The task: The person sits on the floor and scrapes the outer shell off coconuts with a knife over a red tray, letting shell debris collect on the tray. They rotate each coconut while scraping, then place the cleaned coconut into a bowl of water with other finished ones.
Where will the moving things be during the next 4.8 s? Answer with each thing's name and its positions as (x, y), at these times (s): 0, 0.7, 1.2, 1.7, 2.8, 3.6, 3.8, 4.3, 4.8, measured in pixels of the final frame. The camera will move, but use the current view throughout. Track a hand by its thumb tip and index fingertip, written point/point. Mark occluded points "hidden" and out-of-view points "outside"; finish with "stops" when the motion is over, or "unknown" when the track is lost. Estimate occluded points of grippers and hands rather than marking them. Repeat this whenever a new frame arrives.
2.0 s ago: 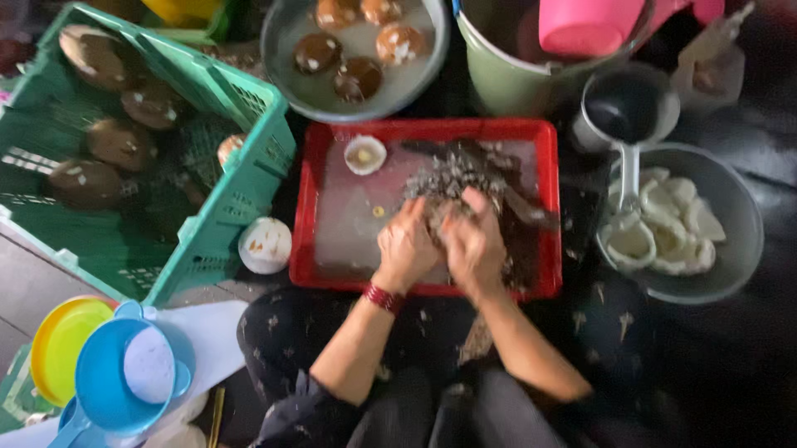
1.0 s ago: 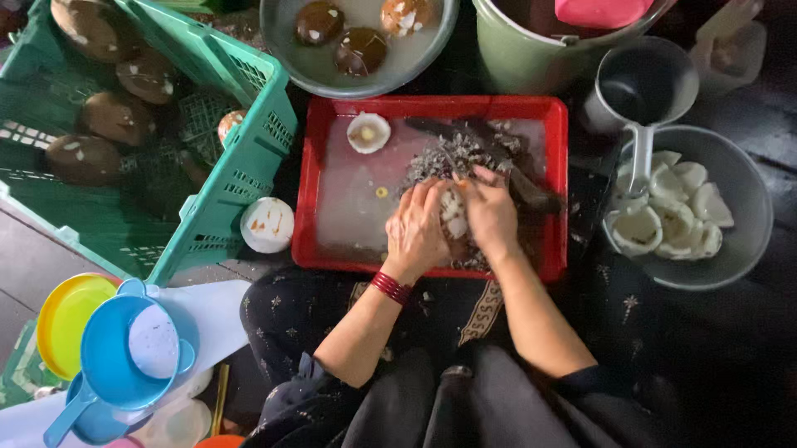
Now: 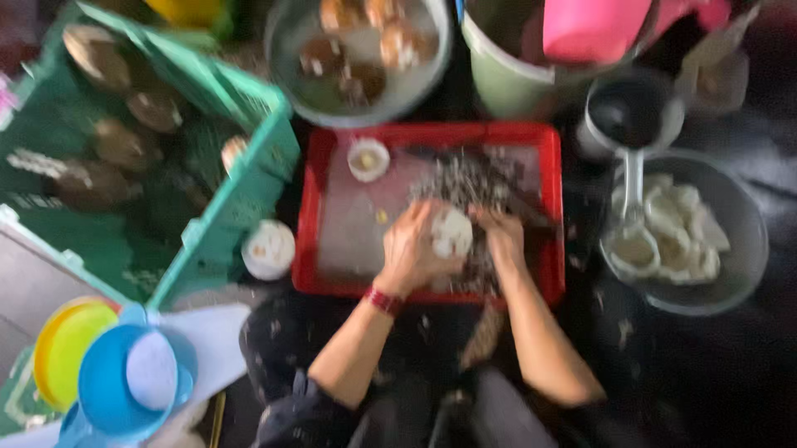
peeled white coconut: (448, 233) (445, 228) (443, 227) (450, 228) (443, 223) (441, 220) (436, 235) (432, 235) (440, 232)
small peeling knife: hidden (458, 201) hidden hidden hidden (478, 177) (468, 188) (428, 212) (457, 199)
left hand: (459, 259)/(448, 208) (462, 248)/(444, 207) (461, 235)/(437, 198) (461, 251)/(439, 200) (461, 226)/(435, 191) (457, 253)/(419, 191) (452, 259)/(423, 205) (454, 250)/(435, 202) (448, 266)/(439, 207)
right hand: (472, 202)/(464, 203) (462, 218)/(456, 208) (460, 211)/(461, 202) (468, 211)/(469, 204) (459, 217)/(460, 207) (488, 201)/(480, 195) (477, 205)/(466, 199) (446, 223)/(444, 204) (457, 211)/(456, 202)

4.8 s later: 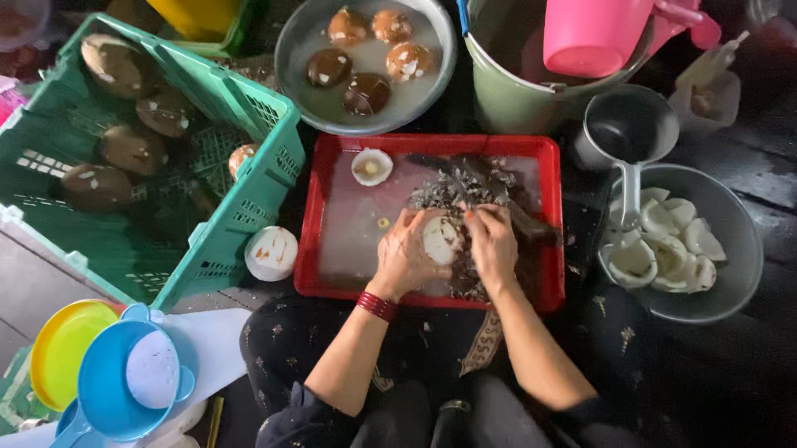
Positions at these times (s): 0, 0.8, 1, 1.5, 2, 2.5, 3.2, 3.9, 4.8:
left hand: (448, 273)/(440, 215) (456, 261)/(430, 205) (451, 257)/(435, 211) (452, 255)/(423, 201) (449, 263)/(442, 217) (449, 245)/(435, 203) (450, 262)/(435, 220) (453, 279)/(424, 210) (445, 278)/(439, 225)
right hand: (458, 219)/(457, 210) (466, 218)/(460, 216) (453, 224)/(452, 225) (454, 228)/(456, 219) (465, 218)/(463, 212) (436, 236)/(441, 223) (458, 218)/(455, 208) (470, 219)/(460, 214) (470, 221)/(460, 216)

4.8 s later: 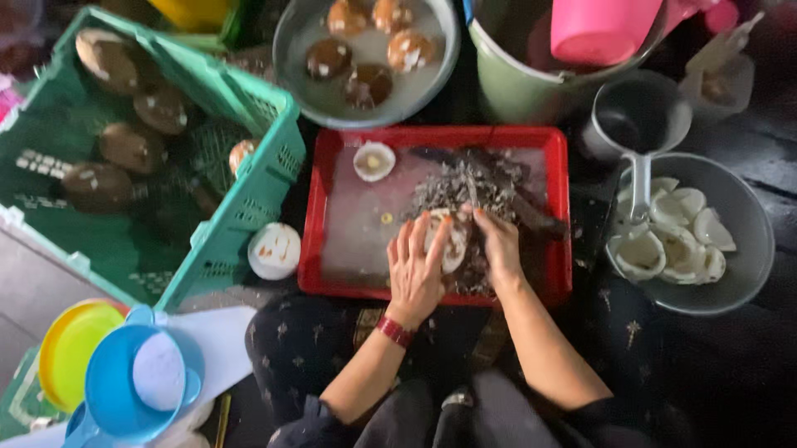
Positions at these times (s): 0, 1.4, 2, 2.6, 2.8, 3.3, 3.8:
small peeling knife: (473, 197) (458, 191) (460, 209) (460, 200) (460, 197) (460, 189) (480, 204)
left hand: (450, 272)/(444, 219) (459, 251)/(451, 200) (468, 247)/(449, 204) (466, 249)/(445, 204) (444, 255)/(453, 205) (455, 267)/(442, 208) (428, 242)/(427, 207)
right hand: (475, 214)/(465, 209) (473, 208)/(466, 195) (457, 220)/(463, 208) (460, 213)/(461, 206) (479, 208)/(474, 207) (459, 206)/(449, 204) (484, 204)/(476, 204)

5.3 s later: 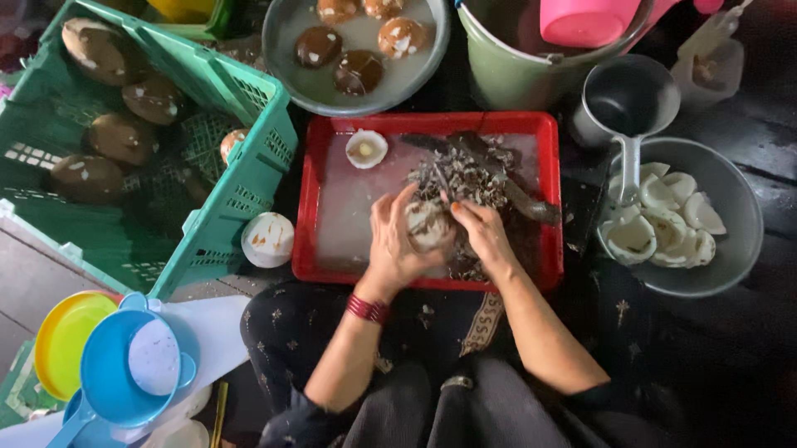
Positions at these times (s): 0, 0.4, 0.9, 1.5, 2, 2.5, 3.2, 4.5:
peeled white coconut: (428, 225) (434, 231) (425, 229) (426, 231) (433, 232) (425, 235) (434, 236) (387, 215)
small peeling knife: (443, 185) (445, 189) (417, 208) (413, 201) (449, 191) (417, 205) (446, 195) hidden
left hand: (444, 245)/(409, 190) (452, 256)/(423, 202) (443, 234)/(426, 203) (449, 248)/(425, 201) (434, 258)/(422, 204) (434, 238)/(417, 208) (425, 247)/(422, 207) (342, 212)/(380, 191)
right hand: (456, 207)/(444, 200) (455, 209)/(441, 204) (438, 221)/(436, 203) (435, 214)/(437, 203) (455, 210)/(446, 204) (429, 217)/(426, 200) (449, 205)/(444, 226) (488, 217)/(484, 204)

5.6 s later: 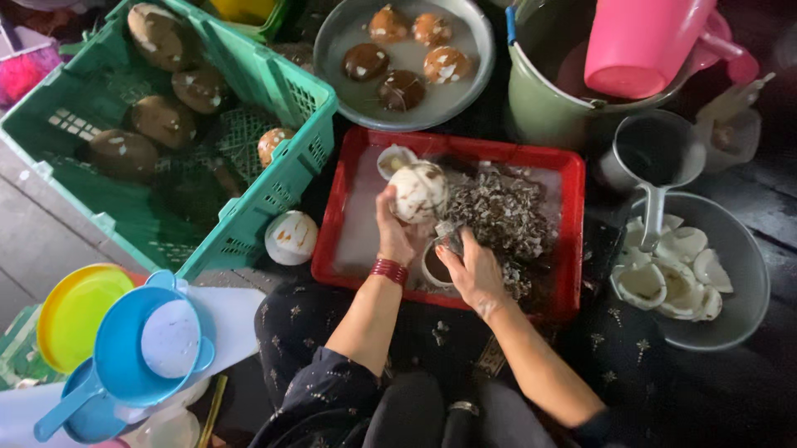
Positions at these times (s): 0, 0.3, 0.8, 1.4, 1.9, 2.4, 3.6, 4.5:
peeled white coconut: (418, 192) (422, 181) (405, 201) (406, 188) (410, 214) (390, 206) (461, 242) (451, 245)
large knife with wrapped handle: (443, 218) (438, 191) (427, 212) (432, 219) (467, 191) (526, 235) stops
left hand: (386, 190)/(415, 180) (415, 202)/(410, 177) (370, 186)/(392, 171) (370, 189)/(397, 178) (400, 209)/(400, 190) (351, 204)/(376, 187) (400, 230)/(424, 212) (448, 240)/(440, 213)
right hand: (441, 252)/(456, 242) (440, 242)/(443, 249) (450, 267)/(450, 265) (445, 257)/(446, 249) (472, 242)/(471, 240) (449, 358)/(440, 362) (523, 236)/(491, 198) (477, 236)/(473, 204)

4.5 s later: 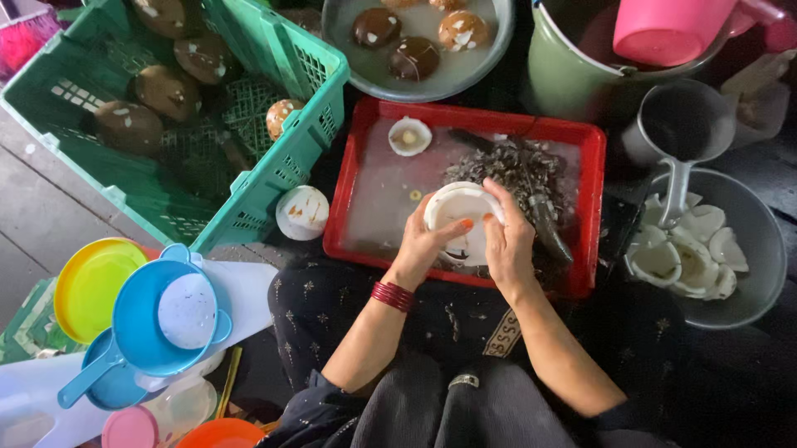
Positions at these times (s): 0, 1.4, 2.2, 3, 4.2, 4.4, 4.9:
peeled white coconut: (463, 221) hidden (454, 131) (759, 269) hidden hidden hidden
left hand: (460, 217)/(452, 189) (383, 79)/(380, 76) (434, 131)/(418, 124) (465, 190)/(462, 172) (416, 194)/(414, 183) (424, 196)/(422, 186) (427, 202)/(423, 190)
right hand: (490, 213)/(486, 179) (454, 72)/(460, 66) (478, 123)/(474, 124) (750, 258)/(749, 252) (475, 88)/(453, 37) (449, 75)/(442, 38) (404, 69)/(429, 35)

